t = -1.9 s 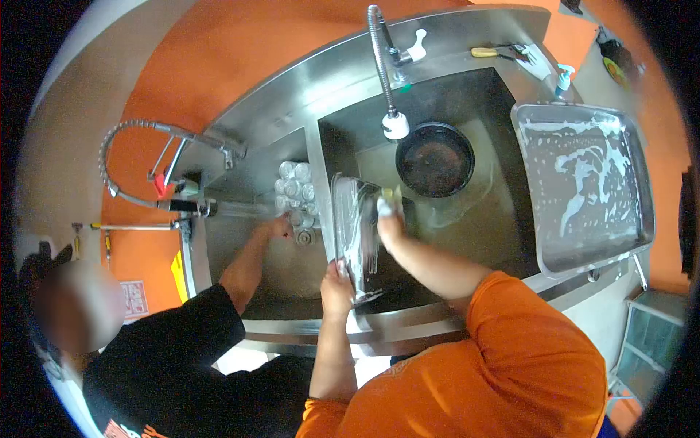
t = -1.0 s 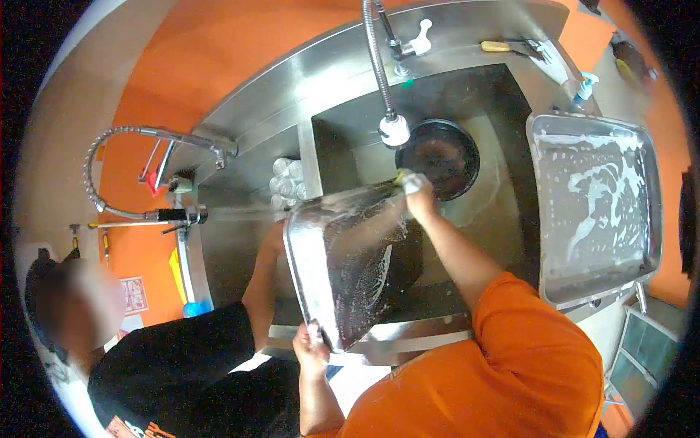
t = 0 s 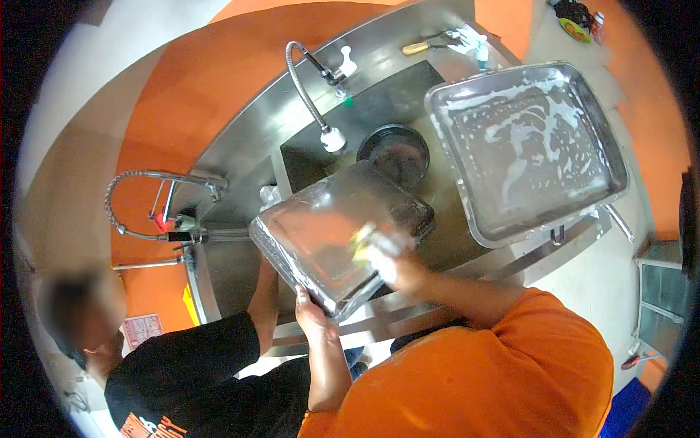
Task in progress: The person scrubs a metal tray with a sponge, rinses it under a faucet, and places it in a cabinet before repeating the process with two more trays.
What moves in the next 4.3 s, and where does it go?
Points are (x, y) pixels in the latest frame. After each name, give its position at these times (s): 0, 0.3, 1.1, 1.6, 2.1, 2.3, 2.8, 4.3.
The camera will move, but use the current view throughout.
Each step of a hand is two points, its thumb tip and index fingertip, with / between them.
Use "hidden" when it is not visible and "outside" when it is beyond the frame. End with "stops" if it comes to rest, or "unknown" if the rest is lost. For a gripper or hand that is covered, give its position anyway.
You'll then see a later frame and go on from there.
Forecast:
rectangular metal tray: (337, 235) (354, 235) (354, 251) (360, 251) (370, 257) (374, 264) (375, 253) (372, 249)
yellow-green sponge: (364, 240) (377, 229) (418, 198) (350, 264) (396, 238) (377, 246) (417, 215) (382, 202)
left hand: (296, 287)/(309, 277) (306, 285)/(320, 275) (309, 304)/(324, 291) (320, 295)/(334, 287) (322, 283)/(332, 281) (331, 269)/(340, 265) (336, 261)/(340, 261) (345, 271)/(339, 259)
right hand: (376, 258)/(368, 242) (393, 246)/(388, 232) (422, 198)/(418, 192) (371, 282)/(355, 268) (404, 259)/(396, 240) (397, 285)/(390, 255) (425, 227)/(424, 213) (392, 211)/(390, 198)

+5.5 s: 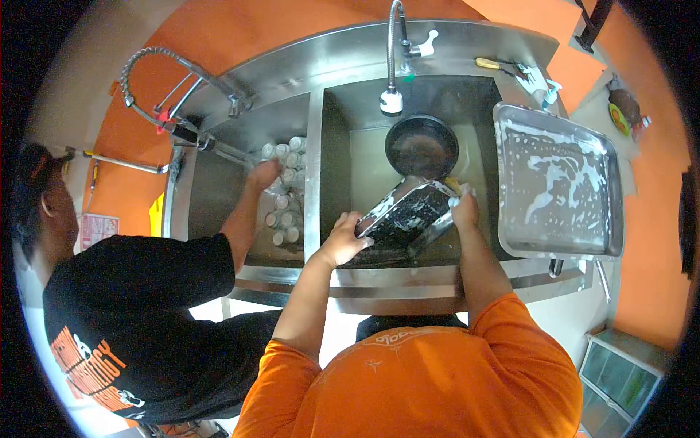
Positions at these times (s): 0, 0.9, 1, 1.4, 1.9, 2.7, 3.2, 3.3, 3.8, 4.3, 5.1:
rectangular metal tray: (405, 216) (382, 207) (373, 207) (351, 205) (361, 209) (353, 206) stops
yellow-green sponge: (454, 188) (428, 182) (423, 185) (408, 204) (410, 202) (377, 205) (256, 237) (244, 235) (316, 225) (373, 247) (533, 281)
steel wool scrubber: hidden hidden hidden hidden hidden (172, 171) (172, 171) (172, 171) (174, 166) (179, 178) (257, 264)
left hand: (368, 241)/(362, 220) (333, 229)/(334, 206) (330, 227)/(329, 203) (324, 219)/(312, 199) (326, 227)/(317, 218) (288, 267)/(274, 261) (190, 260)/(188, 258) (178, 239)/(176, 237) (174, 179)/(166, 168) (172, 175)/(170, 172) (254, 284)/(245, 267)
right hand: (454, 200)/(462, 188) (427, 194)/(435, 187) (423, 190)/(427, 187) (408, 198)/(409, 197) (412, 198)/(410, 197) (372, 206)/(370, 196) (246, 237)/(245, 230) (235, 233)/(236, 226) (290, 226)/(296, 217) (351, 261)/(361, 254) (432, 292)/(446, 260)

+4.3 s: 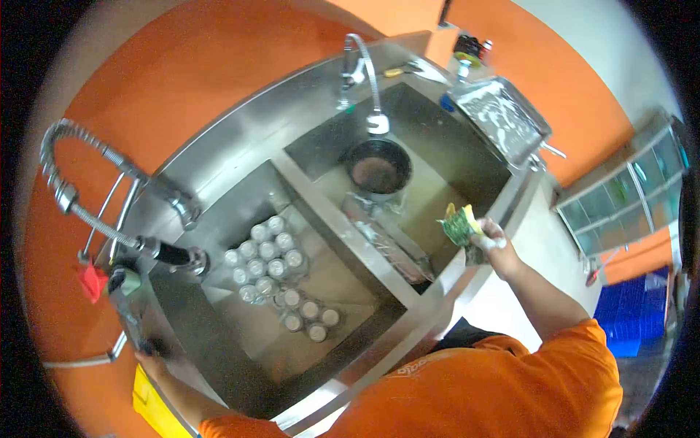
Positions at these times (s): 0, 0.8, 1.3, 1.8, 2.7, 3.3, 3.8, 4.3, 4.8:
rectangular metal tray: (388, 241) (388, 241) (388, 241) (390, 237) (387, 234) (387, 233) (386, 231) (380, 227) (376, 227)
yellow-green sponge: (462, 228) (524, 184) stops
steel wool scrubber: (151, 346) (410, 325) (439, 213) (392, 231) (379, 215) (368, 218) (389, 230) (395, 240) (390, 242)
left hand: (144, 346)/(136, 343) (428, 338)/(411, 332) (434, 242)/(418, 241) (406, 254)/(384, 244) stops
right hand: (475, 238)/(473, 230) (508, 223)/(498, 199) (428, 209)/(420, 203) (386, 237)/(384, 231) (373, 232)/(374, 228) (364, 225)/(367, 221) (386, 240)/(382, 235) (390, 249)/(388, 248) (385, 254)/(381, 253)

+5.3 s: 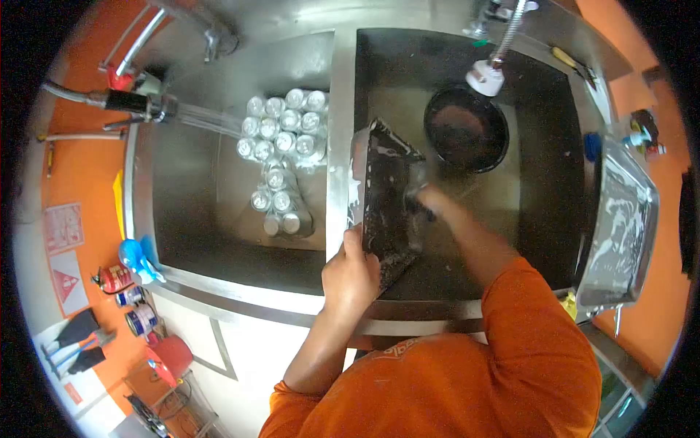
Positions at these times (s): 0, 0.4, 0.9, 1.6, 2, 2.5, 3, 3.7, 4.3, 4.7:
rectangular metal tray: (388, 206) (409, 222) (402, 221) (369, 219) (369, 219) (369, 219) (369, 219) (412, 199) (422, 206) (413, 222)
steel wool scrubber: (418, 200) (468, 200) (400, 196) (437, 184) (341, 261) (132, 233) (130, 205) stops
flexible faucet spout with white nozzle: (485, 78) (485, 78) (485, 78) (485, 78) (485, 78) (485, 78) (485, 78) (485, 78) (454, 58) (457, 65)
left hand: (365, 258)/(354, 228) (368, 265)/(355, 233) (370, 273)/(357, 250) (371, 276)/(338, 243) (344, 285)/(341, 242) (141, 233)/(131, 233) (244, 235)/(240, 223) (376, 239)/(362, 221) (375, 217)/(367, 204) (375, 236)/(367, 222)
right hand: (405, 182)/(408, 178) (481, 188)/(466, 177) (407, 204)/(413, 187) (437, 191)/(441, 172) (371, 257)/(362, 226) (439, 245)/(435, 234) (543, 86)/(536, 84) (528, 17)/(541, 13) (479, 36)/(465, 43) (393, 146)/(391, 140)

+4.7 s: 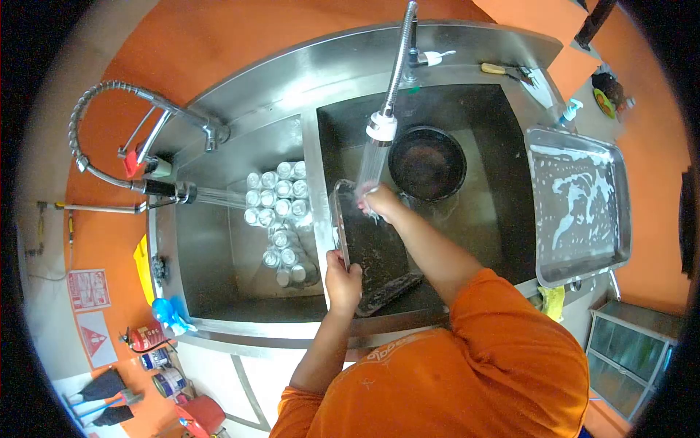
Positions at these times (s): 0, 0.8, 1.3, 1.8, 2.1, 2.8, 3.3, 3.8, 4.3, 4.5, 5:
rectangular metal tray: (375, 250) (382, 237) (398, 241) (394, 246) (399, 244) (399, 231) (400, 247) (394, 241) stops
flexible faucet spout with white nozzle: (382, 127) (382, 127) (382, 127) (382, 125) (376, 124) (402, 128) stops
round black pan: (427, 163) (443, 158) stops
left hand: (353, 266)/(345, 257) (355, 262)/(347, 253) (389, 256)/(377, 245) (371, 257)/(360, 249) (375, 250)/(364, 242) (368, 219)/(356, 190) (374, 241)/(350, 205) (367, 245)/(344, 210) stops
right hand: (360, 197)/(359, 193) (464, 181)/(464, 177) (356, 172)/(353, 172) (375, 131)/(377, 110) (363, 130)/(370, 112) (391, 139)/(405, 112) (398, 177)/(402, 171) (398, 193)/(400, 188) (395, 194)/(396, 188) (395, 195)/(397, 188) (392, 200)/(396, 189)

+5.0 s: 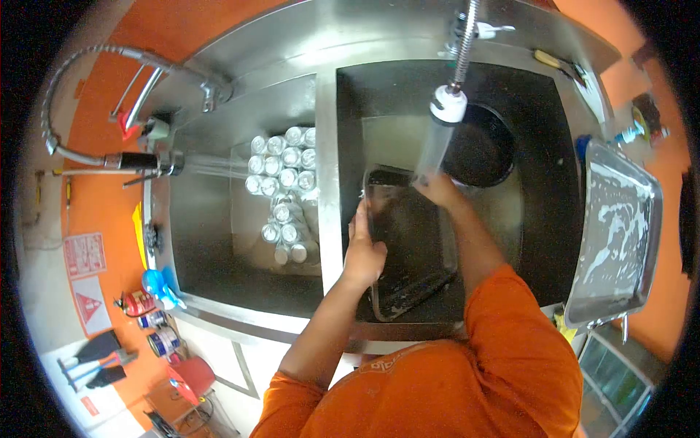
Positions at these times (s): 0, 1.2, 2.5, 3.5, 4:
right hand: (414, 187)/(420, 173) (375, 260)/(381, 223) (377, 253)/(384, 228) (407, 237)/(418, 226) (406, 239)/(415, 229)

